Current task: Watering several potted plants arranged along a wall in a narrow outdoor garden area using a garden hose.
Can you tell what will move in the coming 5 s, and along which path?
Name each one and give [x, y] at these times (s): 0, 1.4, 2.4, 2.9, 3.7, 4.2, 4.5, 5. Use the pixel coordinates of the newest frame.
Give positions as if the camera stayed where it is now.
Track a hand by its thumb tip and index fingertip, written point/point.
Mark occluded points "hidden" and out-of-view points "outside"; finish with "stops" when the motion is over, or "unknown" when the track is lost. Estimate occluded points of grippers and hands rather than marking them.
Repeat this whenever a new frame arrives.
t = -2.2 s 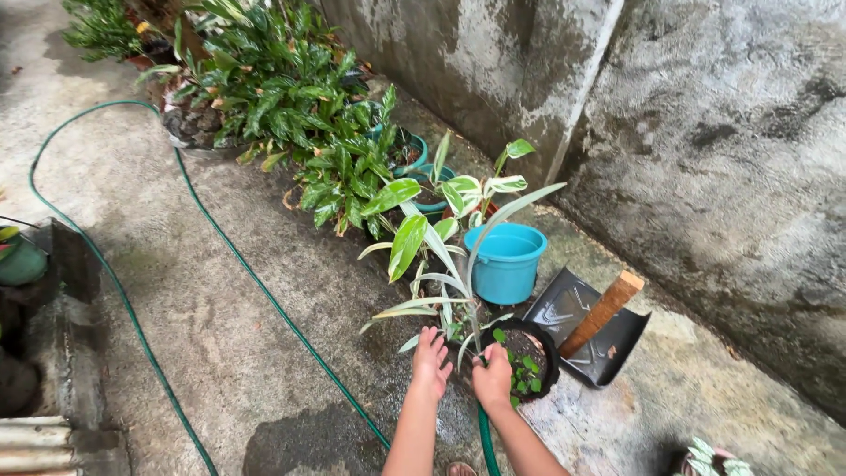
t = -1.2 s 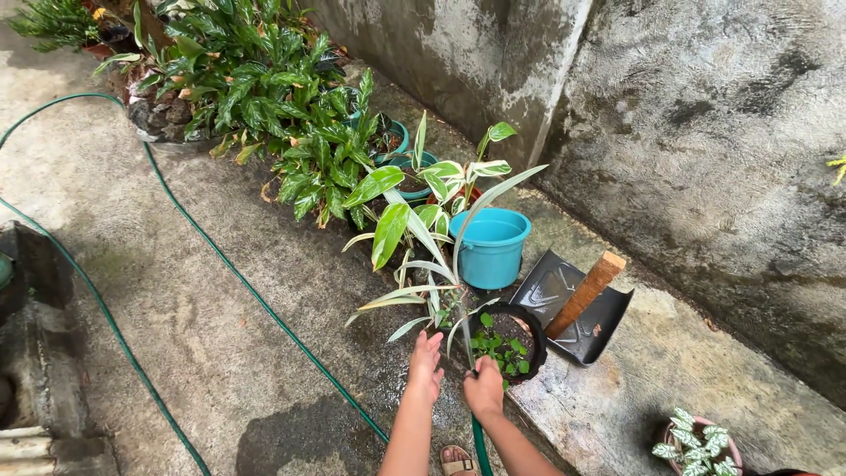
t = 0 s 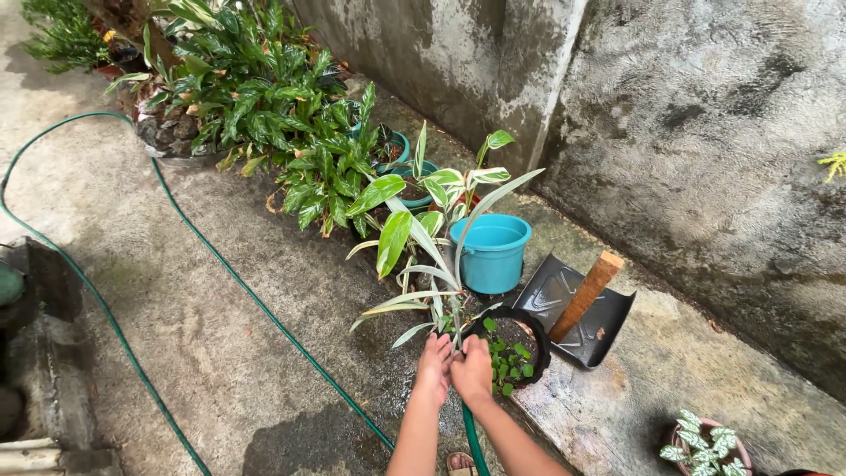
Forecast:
green garden hose: [471, 428] [448, 407] [457, 388] [452, 369] [403, 229] [410, 168] [436, 158] [467, 170]
left hand: [432, 335]/[448, 336] [409, 316]/[432, 314] [397, 269]/[411, 272] [416, 300]/[436, 299] [405, 243]/[419, 253] [419, 182]/[435, 190] [447, 166]/[465, 173] [458, 166]/[477, 170]
right hand: [460, 354]/[468, 351] [429, 333]/[438, 331] [439, 311]/[450, 313] [438, 298]/[448, 298] [394, 171]/[404, 170] [391, 125]/[401, 124] [415, 118]/[420, 121] [444, 135]/[450, 134]

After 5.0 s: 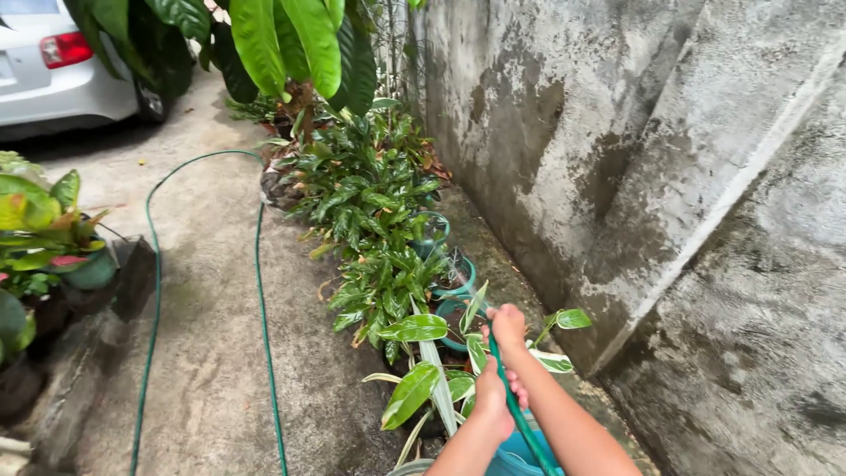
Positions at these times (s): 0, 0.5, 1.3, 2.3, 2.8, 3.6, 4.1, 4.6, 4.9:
left hand: [489, 359]/[509, 378] [494, 377]/[510, 395] [493, 373]/[514, 393] [493, 382]/[514, 401] [503, 376]/[523, 396] [499, 374]/[521, 395] [492, 373]/[515, 394] stops
right hand: [490, 312]/[496, 315] [496, 324]/[497, 332] [486, 319]/[489, 319] [486, 336]/[482, 314] [500, 323]/[496, 305] [497, 316]/[496, 303] [486, 315]/[486, 306] stops

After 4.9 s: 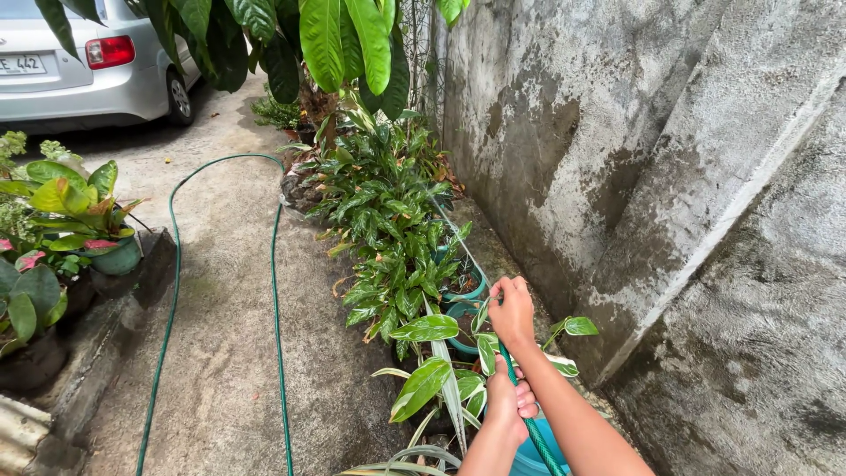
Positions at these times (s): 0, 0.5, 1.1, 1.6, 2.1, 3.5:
green garden hose: [506, 360] [508, 359] [502, 359] [490, 352] [492, 354] [494, 386]
left hand: [497, 357]/[518, 375] [497, 353]/[519, 375] [492, 352]/[510, 372] [480, 344]/[496, 363] [483, 346]/[498, 365] [482, 375]/[499, 397]
right hand: [495, 300]/[496, 294] [500, 298]/[502, 295] [496, 292]/[498, 290] [491, 293]/[493, 290] [491, 298]/[492, 294] [485, 328]/[488, 327]

